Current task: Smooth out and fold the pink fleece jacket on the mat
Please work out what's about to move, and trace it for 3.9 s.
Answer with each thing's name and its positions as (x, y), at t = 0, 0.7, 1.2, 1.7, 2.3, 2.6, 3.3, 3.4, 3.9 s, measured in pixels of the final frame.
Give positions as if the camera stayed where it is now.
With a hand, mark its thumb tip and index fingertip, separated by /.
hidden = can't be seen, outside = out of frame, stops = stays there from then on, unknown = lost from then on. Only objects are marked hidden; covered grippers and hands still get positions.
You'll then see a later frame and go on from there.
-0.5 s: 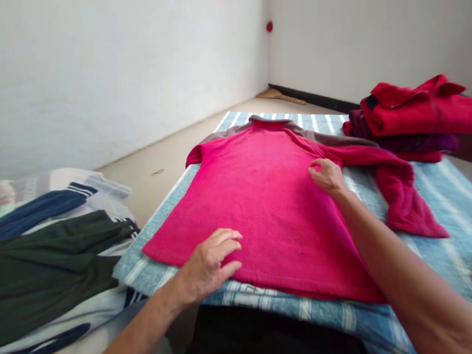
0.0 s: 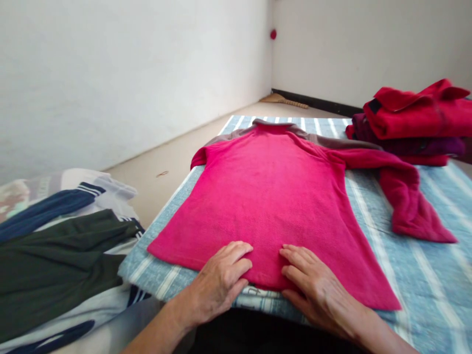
left hand: (243, 276)/(251, 271) (237, 278)/(251, 284) (244, 247)/(246, 234) (257, 257)/(250, 227) (241, 247)/(231, 221) (241, 247)/(232, 222) (237, 246)/(229, 223) (240, 242)/(231, 219) (262, 251)/(258, 221)
right hand: (288, 289)/(281, 280) (286, 289)/(275, 288) (290, 270)/(286, 260) (288, 278)/(285, 249) (288, 278)/(284, 248) (288, 278)/(285, 249) (302, 262)/(299, 238) (304, 255)/(302, 232) (308, 236)/(315, 211)

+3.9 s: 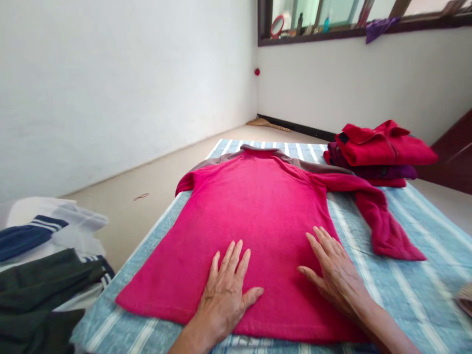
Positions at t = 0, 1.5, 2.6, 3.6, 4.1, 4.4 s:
pink fleece jacket with gray shoulders: (256, 224) (256, 224) (275, 167) (266, 172) stops
left hand: (256, 287)/(251, 252) (289, 265)/(291, 235) (306, 188)/(303, 179) stops
right hand: (302, 265)/(306, 237) (297, 231)/(297, 212) (315, 189)/(310, 189) (319, 186)/(318, 188) (320, 183)/(318, 184) (317, 187)/(314, 187)

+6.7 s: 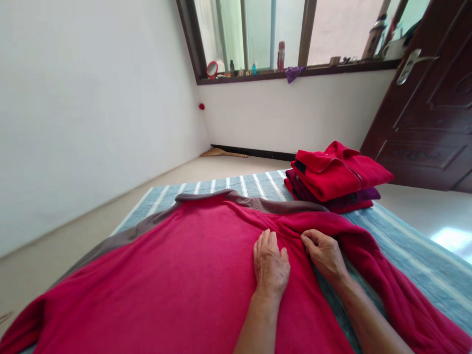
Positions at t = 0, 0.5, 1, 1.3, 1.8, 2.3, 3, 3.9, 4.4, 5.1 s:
pink fleece jacket with gray shoulders: (203, 283) (200, 288) (192, 289) (197, 287) (197, 289) (199, 288) (197, 289) (197, 286) stops
left hand: (279, 250)/(274, 233) (281, 254)/(277, 240) (282, 254)/(279, 240) (286, 256)/(280, 241) (287, 257)/(277, 240) (286, 257)/(280, 237) (283, 249)/(277, 234) (286, 255)/(279, 239) stops
right hand: (301, 236)/(299, 241) (300, 239)/(300, 242) (260, 204)/(259, 205) (244, 204)/(250, 207) (253, 201)/(254, 201) (232, 199)/(241, 200) (231, 207)/(232, 203) (242, 199)/(250, 202) (243, 201)/(251, 201) (246, 203)/(248, 200)

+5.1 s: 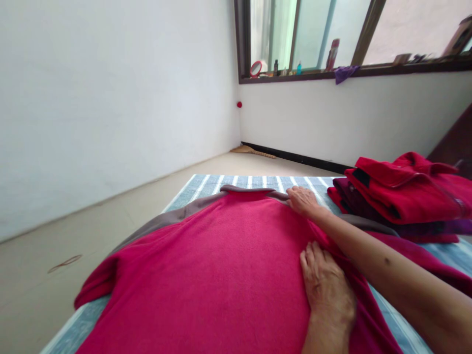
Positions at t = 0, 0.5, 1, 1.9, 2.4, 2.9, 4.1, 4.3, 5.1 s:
left hand: (341, 267)/(324, 249) (334, 263)/(324, 243) (310, 242)/(315, 238) (287, 234)/(288, 230) (302, 247)/(300, 243) outside/(294, 351) outside/(275, 351) outside/(275, 350) outside/(275, 352)
right hand: (286, 202)/(288, 199) (282, 216)/(284, 209) (312, 227)/(305, 221) (322, 350)/(317, 303) (322, 349)/(317, 303) outside/(319, 308) outside outside outside

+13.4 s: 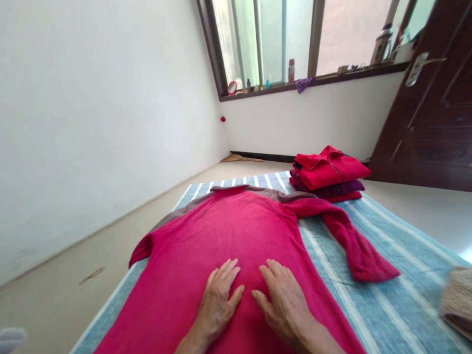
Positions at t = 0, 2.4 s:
left hand: (239, 286)/(241, 269) (201, 188)/(213, 188)
right hand: (259, 290)/(260, 269) (259, 329)/(257, 316)

